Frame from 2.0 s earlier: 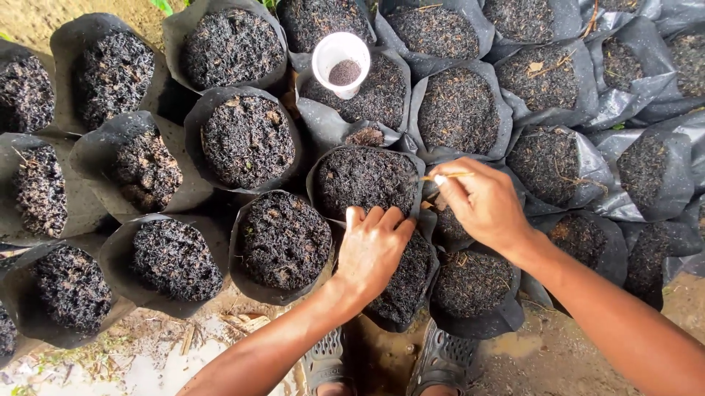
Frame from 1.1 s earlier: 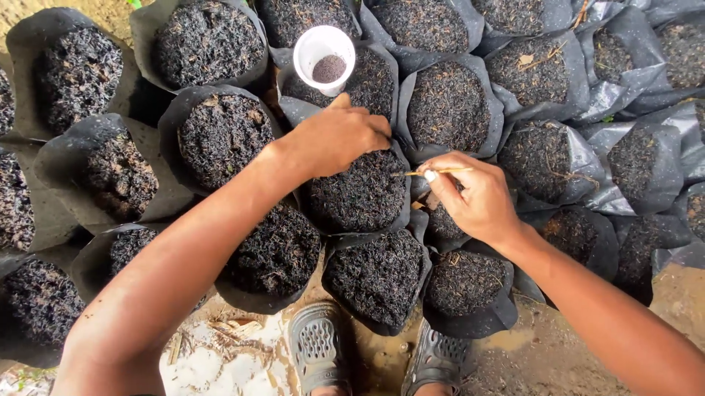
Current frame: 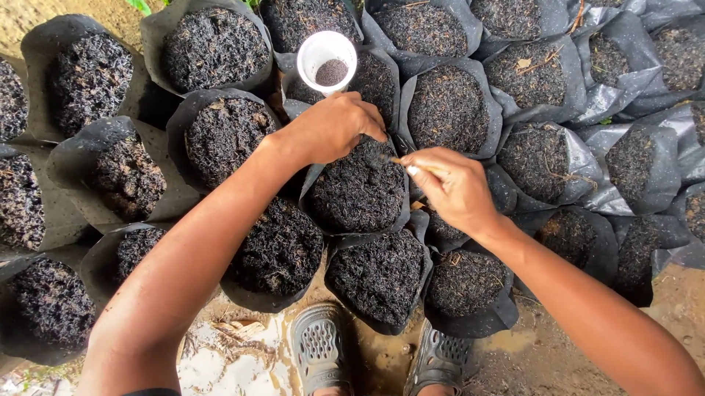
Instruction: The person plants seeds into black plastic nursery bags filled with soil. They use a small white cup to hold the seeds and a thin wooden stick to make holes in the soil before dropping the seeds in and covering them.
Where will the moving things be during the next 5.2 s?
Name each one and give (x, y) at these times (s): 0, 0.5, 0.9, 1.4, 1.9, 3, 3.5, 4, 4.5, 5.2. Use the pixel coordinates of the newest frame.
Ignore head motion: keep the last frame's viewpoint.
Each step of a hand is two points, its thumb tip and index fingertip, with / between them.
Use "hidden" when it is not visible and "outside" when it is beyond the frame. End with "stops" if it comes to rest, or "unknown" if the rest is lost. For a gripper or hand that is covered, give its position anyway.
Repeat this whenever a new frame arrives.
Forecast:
thin wooden stick: (412, 164) (401, 164) (401, 160) (378, 181) (372, 174) (420, 191) (428, 198) (423, 203) (422, 204) (383, 214)
left hand: (353, 134)/(388, 140) (347, 141)/(374, 143) (325, 141)/(354, 138) (327, 141)/(356, 139) (326, 141)/(356, 138) (366, 142)/(400, 154) (381, 160)/(410, 171) (365, 164)/(380, 165) (353, 252)/(362, 243) (345, 255)/(357, 253)
right hand: (416, 168)/(403, 164) (405, 171)/(392, 167) (399, 166)/(387, 161) (382, 180)/(371, 175) (376, 179)/(365, 174) (422, 188)/(413, 189) (425, 197)/(419, 199) (425, 199)/(419, 198) (420, 206)/(409, 205) (388, 214)/(375, 212)

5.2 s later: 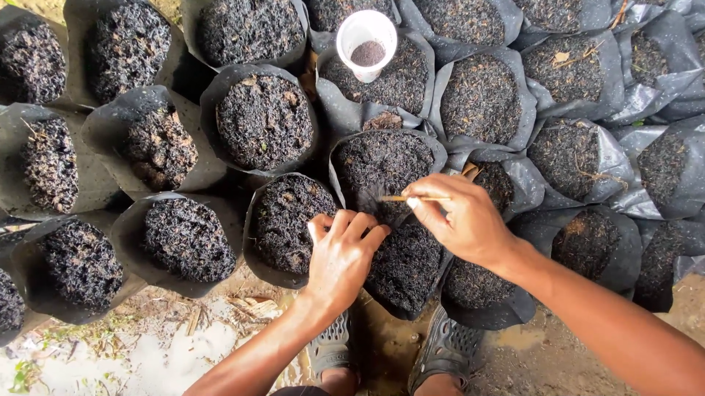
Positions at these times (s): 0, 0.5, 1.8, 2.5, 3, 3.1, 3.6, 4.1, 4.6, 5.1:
thin wooden stick: (413, 198) (414, 194) (380, 164) (430, 137) (443, 144) (444, 148) (450, 174) (429, 178) (424, 188) (415, 191)
left hand: (370, 237)/(382, 236) (345, 225)/(361, 222) (343, 224)/(360, 223) (361, 231)/(369, 225) (384, 225)/(389, 214) (386, 224)/(394, 216) (395, 232)/(404, 228) (392, 231)/(404, 228) (355, 228)/(365, 227) (348, 227)/(361, 225)
right hand: (419, 198)/(406, 196) (414, 200)/(401, 197) (385, 165)/(374, 164) (432, 144)/(422, 143) (443, 152)/(435, 143) (449, 153)/(442, 145) (454, 175)/(446, 167) (431, 180)/(424, 173) (425, 189)/(416, 182) (421, 192)/(414, 185)

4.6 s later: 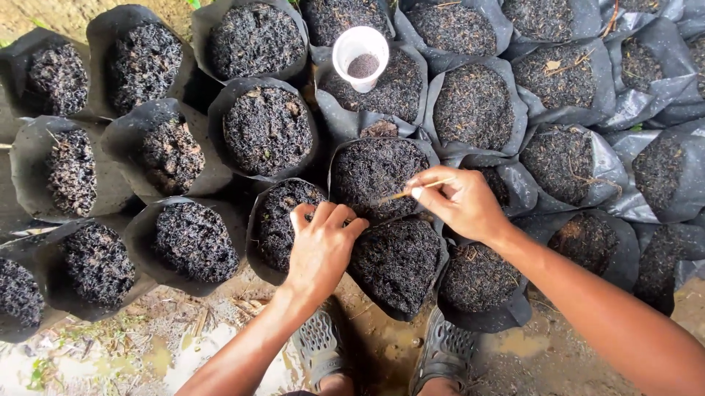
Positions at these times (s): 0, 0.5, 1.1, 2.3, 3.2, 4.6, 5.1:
thin wooden stick: (414, 191) (405, 194) (375, 163) (430, 153) (417, 177) (436, 193) (432, 137)
left hand: (350, 230)/(360, 229) (343, 229)/(356, 228) (314, 187)/(323, 186) (362, 137)/(378, 131) (344, 154)/(364, 147) (329, 203)/(338, 148) (338, 165)/(352, 144)
right hand: (416, 193)/(407, 186) (411, 195)/(404, 188) (378, 168)/(368, 163) (430, 156)/(423, 152) (423, 185)/(413, 181) (442, 188)/(436, 182) (435, 137)/(432, 127)

